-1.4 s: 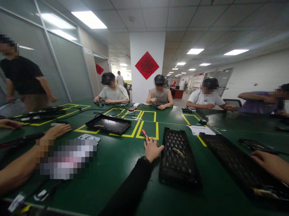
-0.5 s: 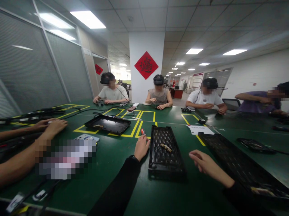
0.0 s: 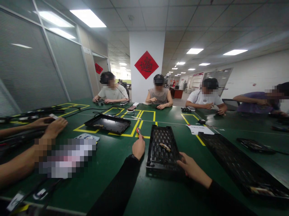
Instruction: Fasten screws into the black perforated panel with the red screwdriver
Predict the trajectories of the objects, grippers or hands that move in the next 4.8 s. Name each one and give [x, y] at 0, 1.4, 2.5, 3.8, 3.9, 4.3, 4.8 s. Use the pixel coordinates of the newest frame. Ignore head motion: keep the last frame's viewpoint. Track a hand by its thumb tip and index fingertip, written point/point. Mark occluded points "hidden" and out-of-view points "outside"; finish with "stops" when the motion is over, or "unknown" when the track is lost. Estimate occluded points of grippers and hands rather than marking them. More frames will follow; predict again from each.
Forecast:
black perforated panel: [164, 150] [159, 145] stops
small gold circuit board: [165, 147] [159, 145] [157, 157] [156, 159] stops
left hand: [143, 141]/[143, 138] [144, 136]/[145, 137] [150, 136]/[149, 138] stops
right hand: [178, 160]/[177, 153] [160, 147]/[162, 145] [159, 159]/[159, 157] [159, 159]/[159, 158] [159, 159]/[159, 158] [161, 155]/[162, 156] [254, 193]/[253, 189]

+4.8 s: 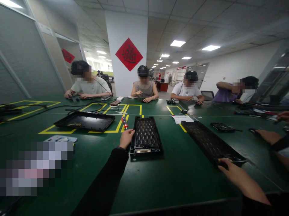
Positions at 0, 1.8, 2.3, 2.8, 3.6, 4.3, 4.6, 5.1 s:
red and black screwdriver: [126, 125] [125, 126] [122, 126] [138, 117] [135, 117] [128, 124] stops
left hand: [135, 131]/[134, 131] [134, 131]/[133, 130] [132, 131]/[132, 131] [138, 131]/[140, 129] [132, 125]/[134, 129] [131, 133]/[128, 135] stops

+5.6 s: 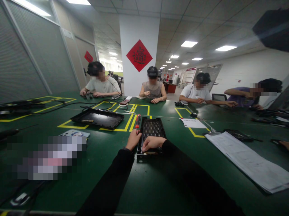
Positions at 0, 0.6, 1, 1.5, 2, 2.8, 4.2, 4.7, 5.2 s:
right hand: [144, 151]/[143, 151] [147, 147]/[146, 147] [150, 153]/[150, 152] [149, 153]/[149, 151] [150, 153]/[150, 152] stops

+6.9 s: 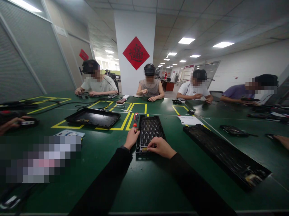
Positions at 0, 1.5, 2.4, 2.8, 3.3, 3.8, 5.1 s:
right hand: [148, 149]/[148, 148] [148, 150]/[147, 147] [148, 150]/[147, 146] [148, 150]/[147, 147] [148, 150]/[148, 147] [148, 150]/[148, 149] [148, 141]/[146, 141]

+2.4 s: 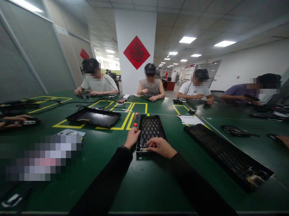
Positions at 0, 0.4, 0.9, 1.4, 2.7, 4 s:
right hand: [148, 150]/[148, 146] [149, 150]/[148, 147] [149, 150]/[148, 147] [148, 150]/[148, 149] [148, 141]/[147, 141] [144, 148]/[143, 149]

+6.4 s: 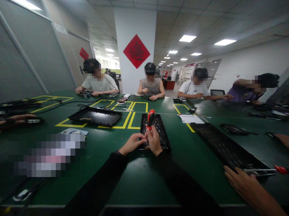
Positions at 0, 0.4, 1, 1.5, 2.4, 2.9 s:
right hand: [148, 130]/[146, 126] [147, 130]/[147, 125] [148, 130]/[148, 125] [148, 130]/[148, 126] [147, 132]/[145, 133] [146, 133]/[143, 131]

